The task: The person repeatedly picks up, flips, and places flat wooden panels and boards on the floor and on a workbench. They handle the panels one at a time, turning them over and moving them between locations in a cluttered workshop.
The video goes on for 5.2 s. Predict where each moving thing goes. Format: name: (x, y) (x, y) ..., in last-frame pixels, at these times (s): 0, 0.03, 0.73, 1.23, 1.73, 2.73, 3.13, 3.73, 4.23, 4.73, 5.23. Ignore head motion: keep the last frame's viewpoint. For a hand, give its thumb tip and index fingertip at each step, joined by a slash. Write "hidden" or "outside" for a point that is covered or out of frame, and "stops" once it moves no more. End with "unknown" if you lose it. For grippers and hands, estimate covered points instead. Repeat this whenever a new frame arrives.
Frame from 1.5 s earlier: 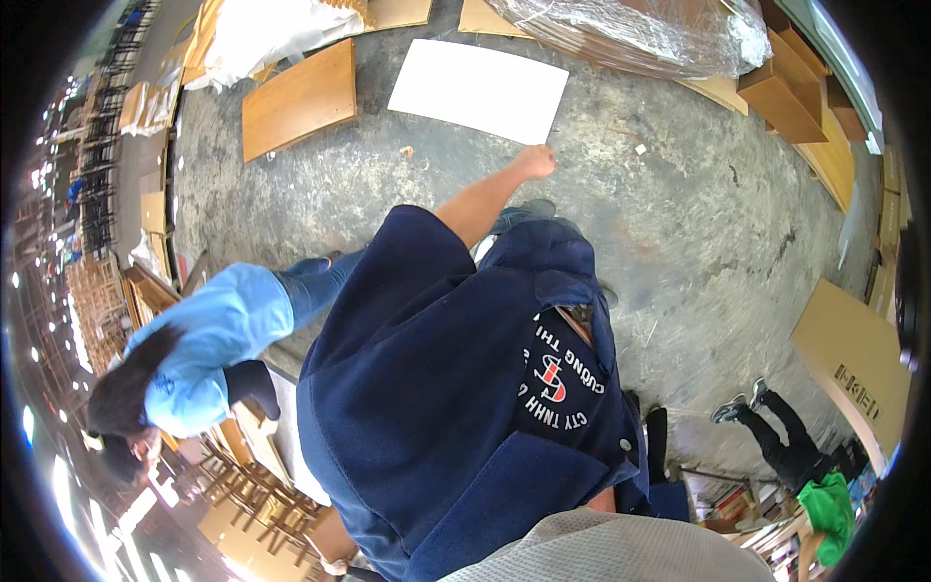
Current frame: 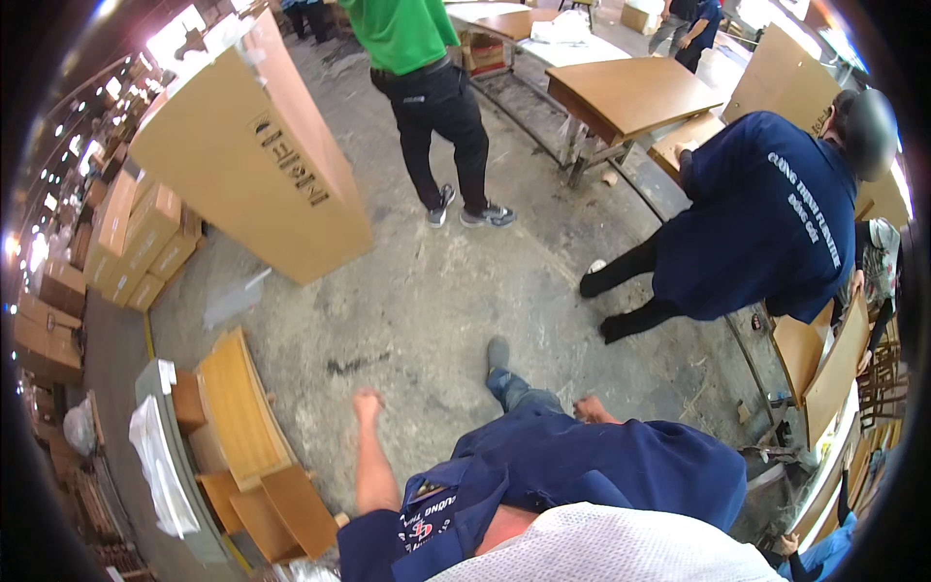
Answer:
left hand: (371, 393)/(374, 388) (383, 391)/(386, 387) (399, 311)/(395, 310) (434, 211)/(436, 216) (386, 167)/(387, 170) (422, 333)/(425, 334) (470, 375)/(472, 374) (475, 422)/(474, 422) (476, 471)/(475, 467) (527, 557)/(525, 552) (575, 564)/(572, 558)
right hand: (573, 402)/(572, 406) (572, 401)/(572, 403) (531, 255)/(531, 264) (515, 343)/(512, 345) (534, 356)/(527, 356) (458, 499)/(459, 500) (391, 535)/(392, 529) (455, 484)/(462, 481) (391, 532)/(392, 525) outside outside

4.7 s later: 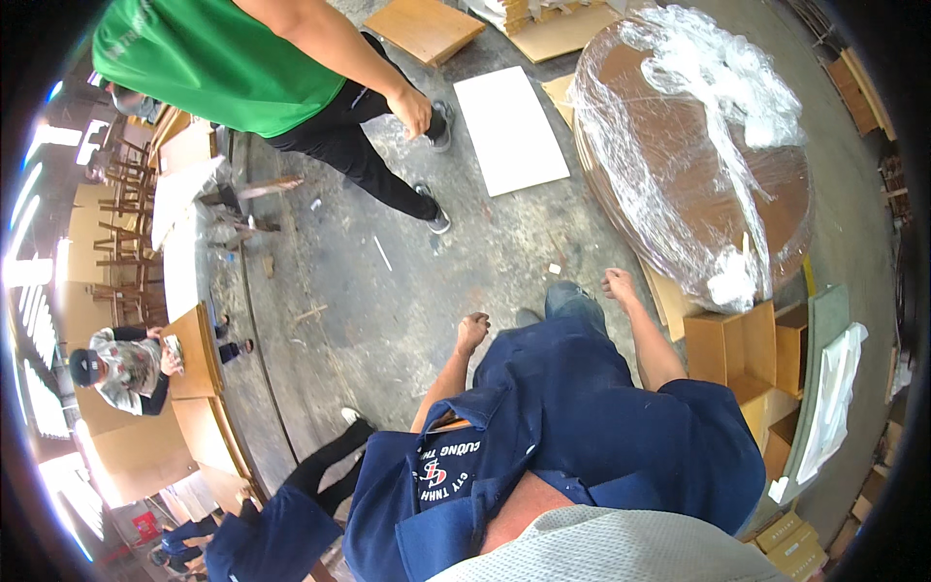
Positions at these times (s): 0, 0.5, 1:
left hand: (483, 320)/(486, 318) (440, 267)/(443, 270) (422, 156)/(427, 159)
right hand: (605, 273)/(600, 275) (576, 216)/(574, 222) (514, 88)/(512, 93)

